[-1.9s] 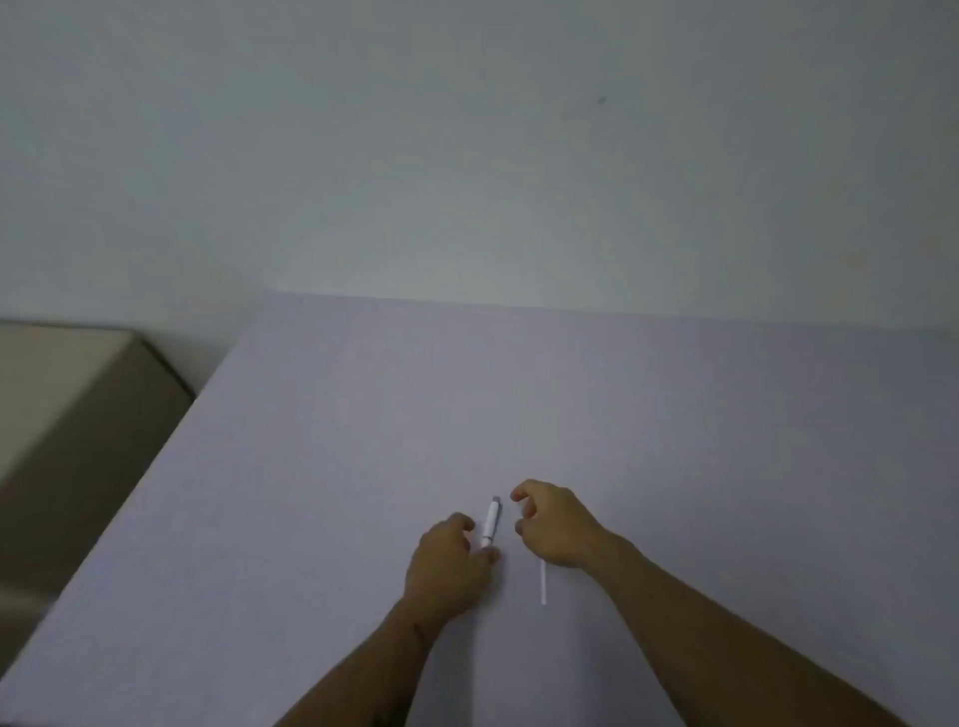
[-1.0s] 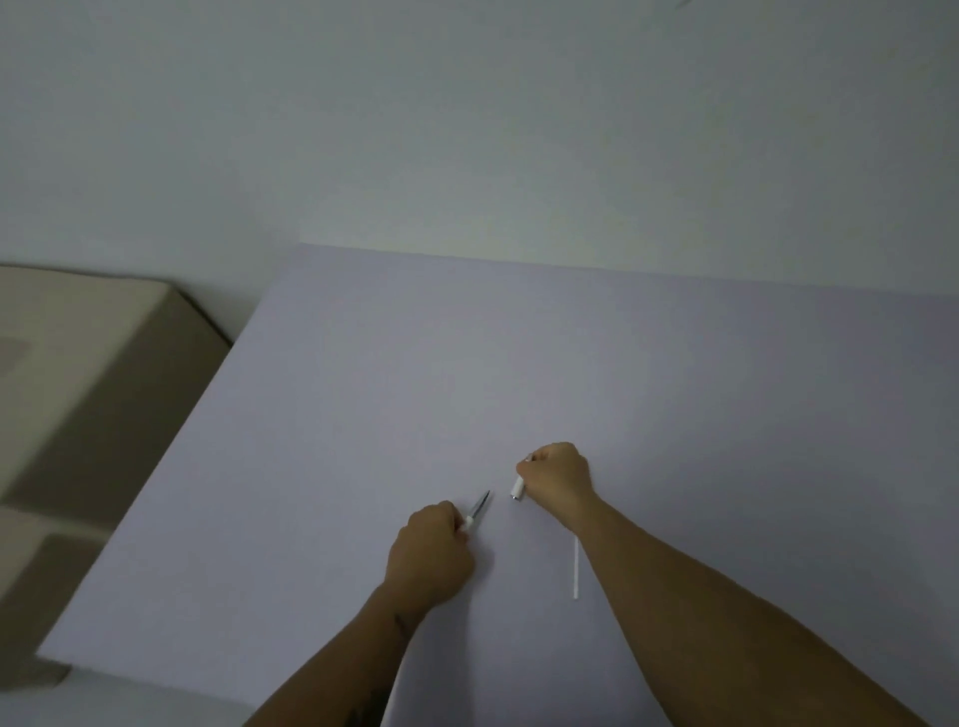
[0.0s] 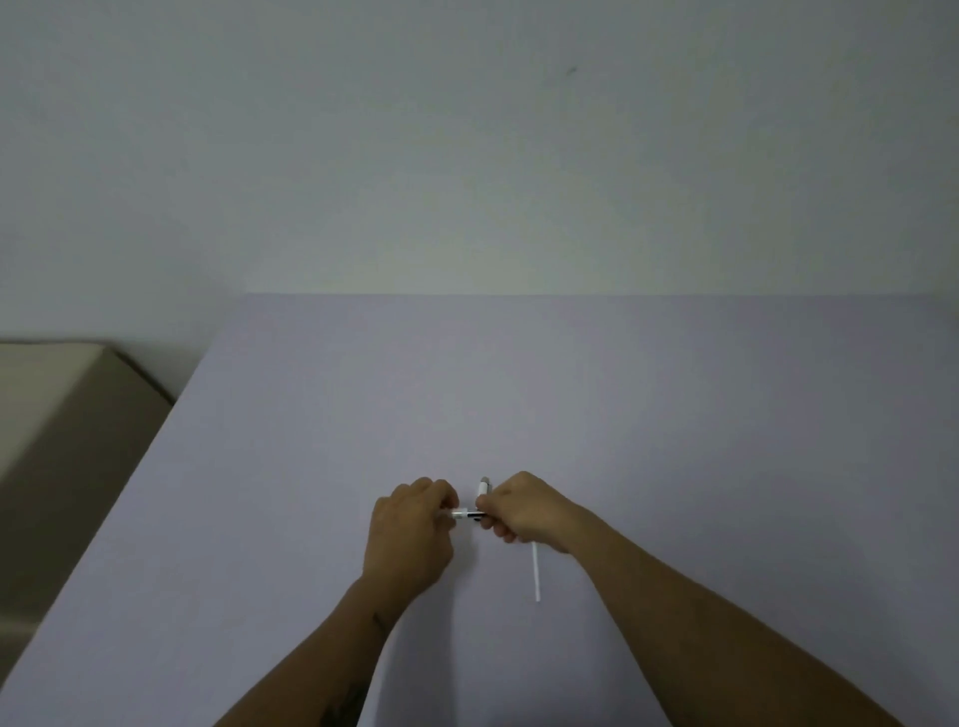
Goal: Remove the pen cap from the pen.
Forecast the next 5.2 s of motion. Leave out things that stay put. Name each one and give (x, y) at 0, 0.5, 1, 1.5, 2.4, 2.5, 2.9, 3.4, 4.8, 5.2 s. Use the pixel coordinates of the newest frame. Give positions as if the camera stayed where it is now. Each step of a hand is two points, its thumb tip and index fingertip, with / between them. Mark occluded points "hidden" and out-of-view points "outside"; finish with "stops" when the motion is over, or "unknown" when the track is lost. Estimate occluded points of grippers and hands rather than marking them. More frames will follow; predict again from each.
white pen barrel: (456, 514) (463, 508) (455, 510) (463, 509) (432, 520) (430, 525) (428, 510) (443, 513) (438, 525) (444, 519)
silver pen tip section: (477, 514) (478, 502) (476, 497) (480, 493) (446, 491) (444, 497) (445, 483) (458, 486) (454, 501) (459, 499)
left hand: (446, 513)/(453, 511) (443, 504)/(455, 516) (441, 509)/(454, 524) (450, 507)/(465, 522) (429, 518)/(432, 528) (424, 521)/(426, 531) (425, 507)/(426, 517) (438, 510)/(438, 518) (435, 525)/(436, 534) (437, 516)/(445, 527)
right hand: (480, 501)/(480, 527) (487, 504)/(484, 501) (485, 501)/(475, 496) (487, 493)/(471, 486) (447, 487)/(438, 487) (441, 491)/(438, 495) (436, 479)/(433, 484) (453, 488)/(446, 494) (449, 499)/(444, 503) (469, 500)/(449, 494)

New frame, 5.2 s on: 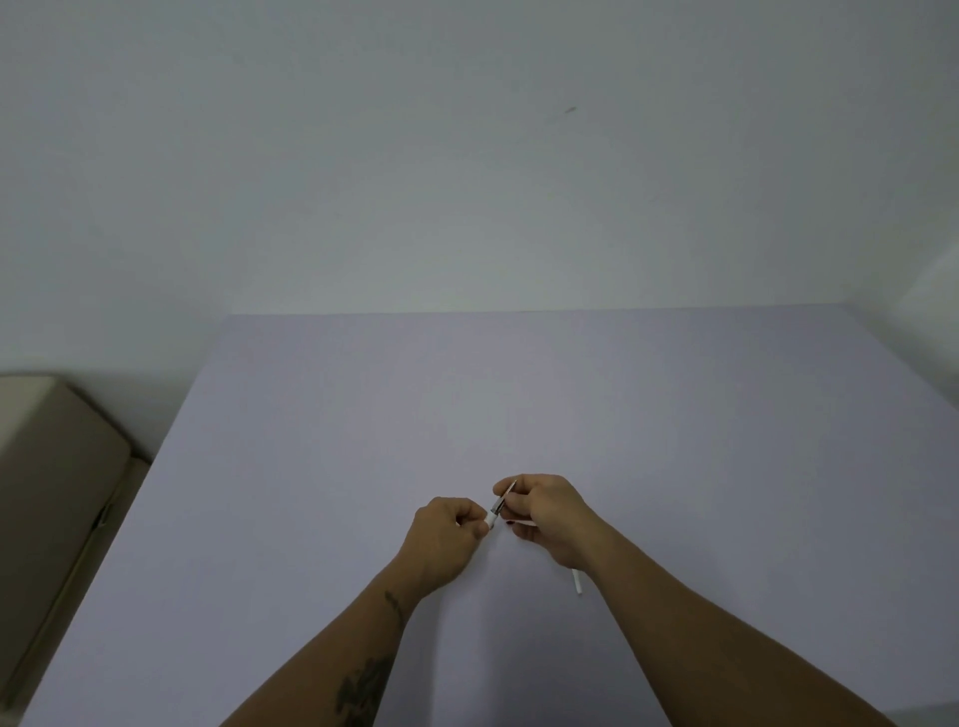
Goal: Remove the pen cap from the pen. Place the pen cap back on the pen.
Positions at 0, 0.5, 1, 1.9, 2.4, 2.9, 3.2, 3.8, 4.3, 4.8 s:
white pen barrel: (489, 520) (487, 513) (472, 523) (513, 522) (498, 531) (504, 544) (495, 545) (477, 539) (484, 530) (479, 524)
silver pen tip section: (502, 499) (503, 488) (541, 484) (533, 499) (529, 507) stops
white pen refill: (577, 582) (577, 582) (577, 582) (577, 582) (577, 582) (568, 533) (561, 523) (519, 489) (510, 495) (494, 498)
black and clear pen refill: hidden hidden (482, 500) (540, 486) (592, 521) stops
left hand: (481, 518)/(490, 528) (479, 514)/(488, 527) (466, 523)/(471, 540) (511, 526)/(511, 532) (493, 533)/(500, 548) (495, 560)/(506, 552) (484, 561)/(495, 554) (467, 552)/(478, 545) (480, 545)/(486, 534) (477, 539)/(480, 530)
right hand: (512, 500)/(493, 495) (500, 489)/(495, 492) (540, 488)/(541, 477) (528, 498)/(524, 504) (592, 535)/(599, 540) (567, 550)/(574, 548) (561, 549)/(565, 550) (520, 496)/(509, 502) (509, 494)/(506, 498) (545, 494)/(537, 499)

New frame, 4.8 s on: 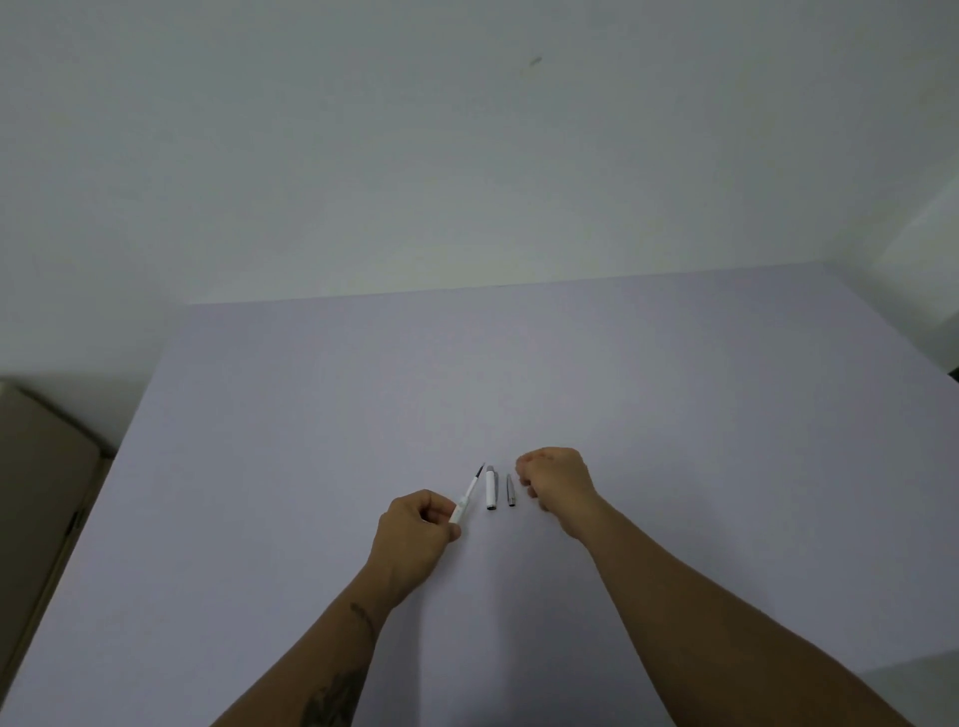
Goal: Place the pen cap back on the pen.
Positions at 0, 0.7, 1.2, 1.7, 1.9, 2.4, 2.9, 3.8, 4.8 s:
white pen barrel: (457, 514) (451, 518) (447, 533) (439, 538) (436, 541) (445, 532) (441, 535) (453, 527) (443, 524)
silver pen tip section: (509, 490) (514, 483) (490, 463) (464, 510) (458, 519) (466, 501) (463, 505) (471, 499) (463, 494)
left hand: (456, 529)/(458, 520) (448, 534)/(452, 525) (440, 551)/(446, 541) (433, 551)/(442, 542) (429, 554)/(440, 546) (438, 547)/(446, 540) (434, 551)/(440, 542) (447, 543)/(452, 535) (440, 536)/(444, 529)
right hand: (525, 478)/(518, 483) (514, 495)/(524, 488) (497, 461)/(491, 463) (474, 510)/(464, 510) (463, 506)/(469, 525) (465, 504)/(458, 508) (459, 507)/(460, 510) (461, 495)/(467, 507) (465, 498)/(449, 494)

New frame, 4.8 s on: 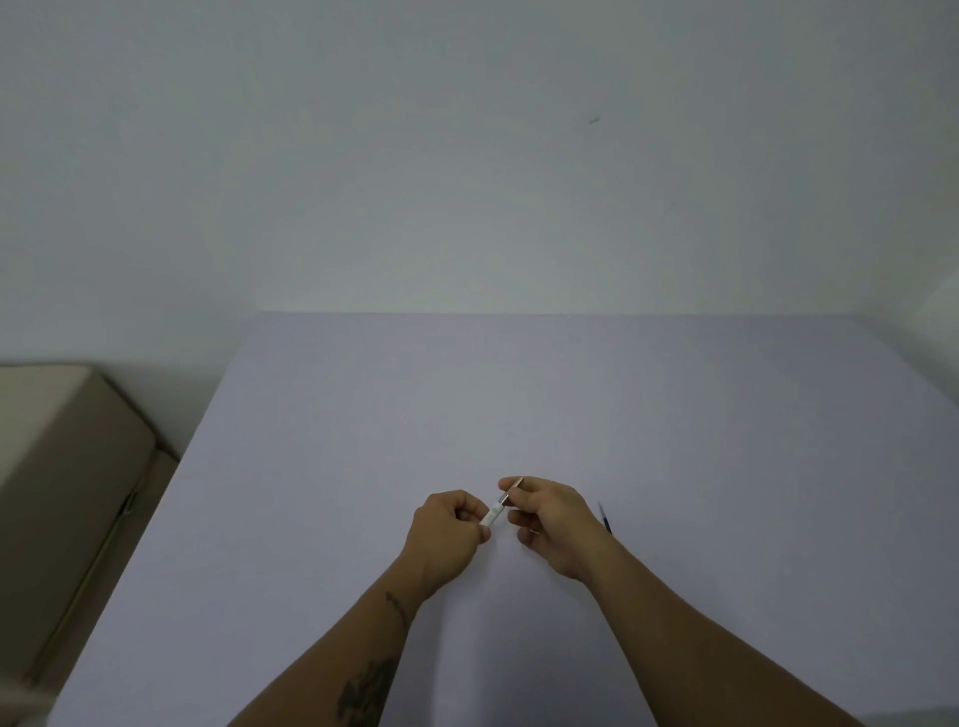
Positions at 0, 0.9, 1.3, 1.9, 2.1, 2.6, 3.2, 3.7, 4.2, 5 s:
white pen cap: (533, 483) (533, 483) (533, 483) (533, 483) (533, 483) (533, 483) (532, 485) (531, 486) (513, 449) (503, 475)
silver pen tip section: (508, 493) (514, 493) (514, 496) (512, 510) (516, 507) (520, 502) (518, 481) (494, 475) (484, 487) hidden
left hand: (485, 530)/(490, 522) (488, 533)/(496, 527) (487, 536)/(494, 530) (488, 540)/(496, 534) (493, 532)/(501, 527) (498, 524)/(507, 519) (487, 510)/(499, 506) (494, 521)/(499, 514) (476, 536)/(484, 528) (474, 525)/(481, 520)
right hand: (511, 496)/(496, 491) (512, 496)/(500, 498) (512, 496)/(499, 498) (512, 501)/(507, 507) (512, 498)/(508, 506) (514, 492)/(522, 501) (510, 484)/(513, 493) (526, 487)/(541, 483) (505, 451)/(508, 444) (499, 477)/(500, 479)

